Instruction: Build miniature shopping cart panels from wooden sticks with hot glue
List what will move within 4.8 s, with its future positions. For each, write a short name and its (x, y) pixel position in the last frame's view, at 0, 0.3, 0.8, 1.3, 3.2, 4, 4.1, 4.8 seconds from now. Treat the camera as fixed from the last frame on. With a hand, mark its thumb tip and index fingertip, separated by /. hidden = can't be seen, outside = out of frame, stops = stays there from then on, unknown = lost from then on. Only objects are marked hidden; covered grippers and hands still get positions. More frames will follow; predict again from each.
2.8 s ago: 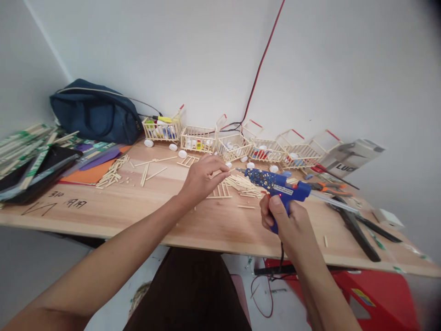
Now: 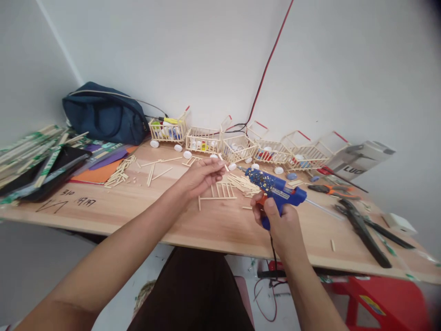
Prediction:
blue hot glue gun: (274, 190) (270, 191) (266, 190) (266, 190) (306, 179) (313, 209) (318, 214) (318, 214)
short wooden stick: (225, 167) (226, 166) (226, 168) (226, 168) (225, 167) (230, 170) (233, 172) (230, 173)
left hand: (228, 165)/(223, 169) (224, 165)/(222, 167) (224, 165)/(223, 168) (224, 165)/(223, 169) (232, 172)/(225, 176) (236, 176)/(230, 178) (238, 179)/(232, 181) (230, 175)/(229, 178)
right hand: (265, 196)/(254, 203) (260, 199)/(254, 212) (254, 197)/(254, 213) (254, 198)/(258, 218) (284, 191)/(285, 183) (318, 212)/(326, 201) (317, 198)/(316, 192) (232, 175)/(233, 176)

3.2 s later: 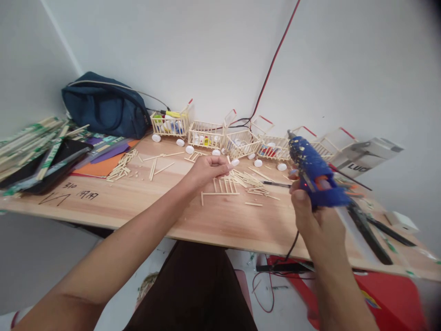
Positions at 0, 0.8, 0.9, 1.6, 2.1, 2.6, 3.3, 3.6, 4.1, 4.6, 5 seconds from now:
blue hot glue gun: (314, 175) (316, 206) (321, 211) stops
ladder-like wooden stick panel: (222, 187) (222, 187) (222, 187) (222, 187) (222, 187) (223, 186) (230, 171) (231, 169) (227, 170) (228, 172) (229, 173)
short wooden stick: (229, 162) (235, 164) (238, 167) (233, 168) (233, 162) (238, 167) (239, 164) (233, 166) (227, 171) stops
left hand: (237, 167)/(229, 171) (241, 171)/(234, 173) (242, 174)/(236, 176) (234, 170)/(233, 174) (231, 168)/(234, 162) (204, 183)/(199, 186) (220, 164)/(213, 164) (223, 165)/(220, 165) (223, 167)/(222, 167) (225, 168)/(224, 168) (226, 171)/(225, 171)
right hand: (291, 187)/(291, 179) (321, 209)/(330, 198) (322, 195)/(321, 189) (236, 170)/(237, 171) (238, 163)/(238, 166) (241, 161)/(243, 166) (244, 160)/(245, 163) (238, 164)/(238, 167) (230, 169)/(231, 172) stops

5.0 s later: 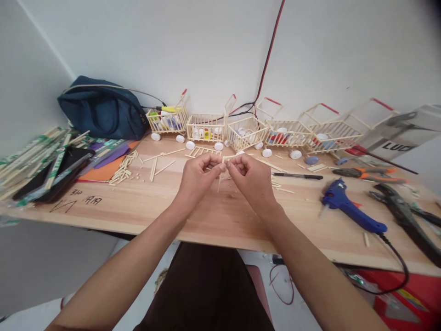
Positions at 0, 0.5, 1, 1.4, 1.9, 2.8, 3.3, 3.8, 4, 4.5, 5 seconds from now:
left hand: (226, 166)/(225, 167) (227, 166)/(227, 167) (230, 167)/(226, 168) (231, 167)/(226, 170) (231, 167)/(225, 170) (219, 161)/(212, 164) (217, 160)/(212, 165) (211, 149)/(215, 164) (223, 166)/(214, 170) stops
right hand: (229, 165)/(230, 169) (231, 164)/(230, 168) (231, 165)/(230, 168) (230, 165)/(229, 169) (230, 166)/(230, 170) (274, 144)/(266, 146) (248, 151)/(242, 165) (245, 153)/(240, 164) (244, 153)/(240, 164) stops

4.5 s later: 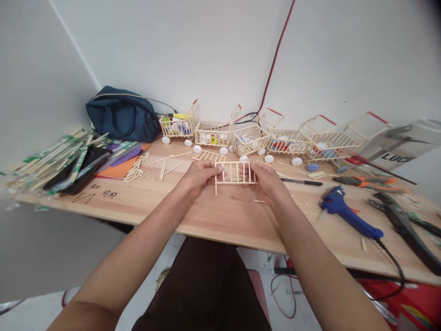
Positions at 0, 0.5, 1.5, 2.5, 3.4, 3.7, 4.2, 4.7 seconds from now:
ladder-like wooden stick panel: (234, 173) (235, 173) (238, 165) (240, 165) (245, 161) (247, 160) (246, 161) (238, 166)
short wooden stick: (223, 172) (223, 172) (227, 162) (228, 161) (234, 156) (235, 155) (235, 156) (226, 164)
left hand: (225, 168)/(219, 172) (224, 168)/(220, 172) (230, 164)/(223, 169) (192, 138)/(195, 159) (212, 156)/(209, 158) (200, 148)/(199, 153) (193, 152)/(184, 146) (225, 160)/(225, 168)
right hand: (247, 159)/(243, 167) (246, 159)/(245, 169) (256, 152)/(249, 162) (258, 151)/(251, 162) (267, 149)/(256, 158) (269, 149)/(258, 158) (270, 148)/(258, 158) (259, 152)/(250, 163)

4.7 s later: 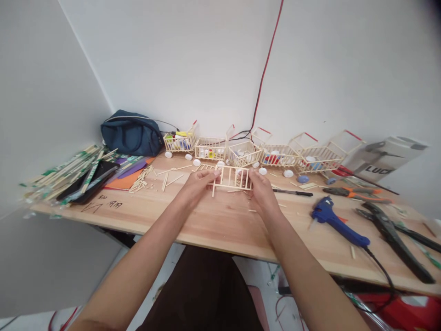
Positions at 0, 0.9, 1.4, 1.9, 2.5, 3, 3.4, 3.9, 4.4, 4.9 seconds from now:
ladder-like wooden stick panel: (232, 178) (229, 181) (229, 181) (229, 180) (230, 180) (239, 174) (241, 173) stops
short wooden stick: (222, 177) (218, 180) (218, 180) (219, 179) (219, 180) (230, 171) (231, 170) stops
left hand: (221, 173)/(221, 180) (223, 179)/(217, 187) (223, 179)/(217, 187) (221, 176)/(216, 183) (224, 181)/(213, 188) (211, 174)/(211, 169) (213, 176)/(210, 170) (213, 171)/(210, 172) (198, 166)/(193, 158) (207, 169)/(205, 167)
right hand: (249, 166)/(243, 175) (244, 169)/(237, 177) (244, 169)/(237, 177) (246, 168)/(240, 177) (246, 168)/(239, 176) (257, 163)/(250, 171) (259, 162)/(251, 171) (259, 162)/(251, 170) (262, 161)/(254, 170) (263, 160)/(254, 170)

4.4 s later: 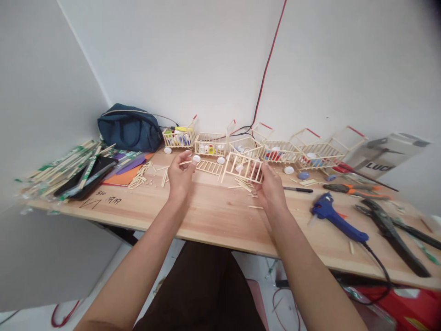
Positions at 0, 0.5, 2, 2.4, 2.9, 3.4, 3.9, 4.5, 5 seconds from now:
ladder-like wooden stick panel: (243, 168) (244, 168) (241, 169) (238, 172) (230, 169) (227, 172) (226, 175) (234, 169) (233, 170)
short wooden stick: (234, 165) (234, 165) (232, 166) (227, 170) (219, 168) (216, 170) (215, 174) (224, 167) (223, 167)
left hand: (198, 162)/(193, 153) (208, 165)/(205, 163) (199, 154)/(194, 174) (225, 175)/(220, 177) (219, 169)/(213, 175) (217, 168)/(214, 176) (219, 168)/(213, 175) (205, 163)/(203, 168) (193, 161)/(196, 154)
right hand: (264, 157)/(255, 166) (264, 156)/(255, 166) (262, 157)/(252, 166) (257, 158)/(247, 168) (239, 170)/(237, 175) (236, 173)/(234, 178) (238, 171)/(238, 177) (245, 166)/(245, 169) (243, 167)/(244, 170)

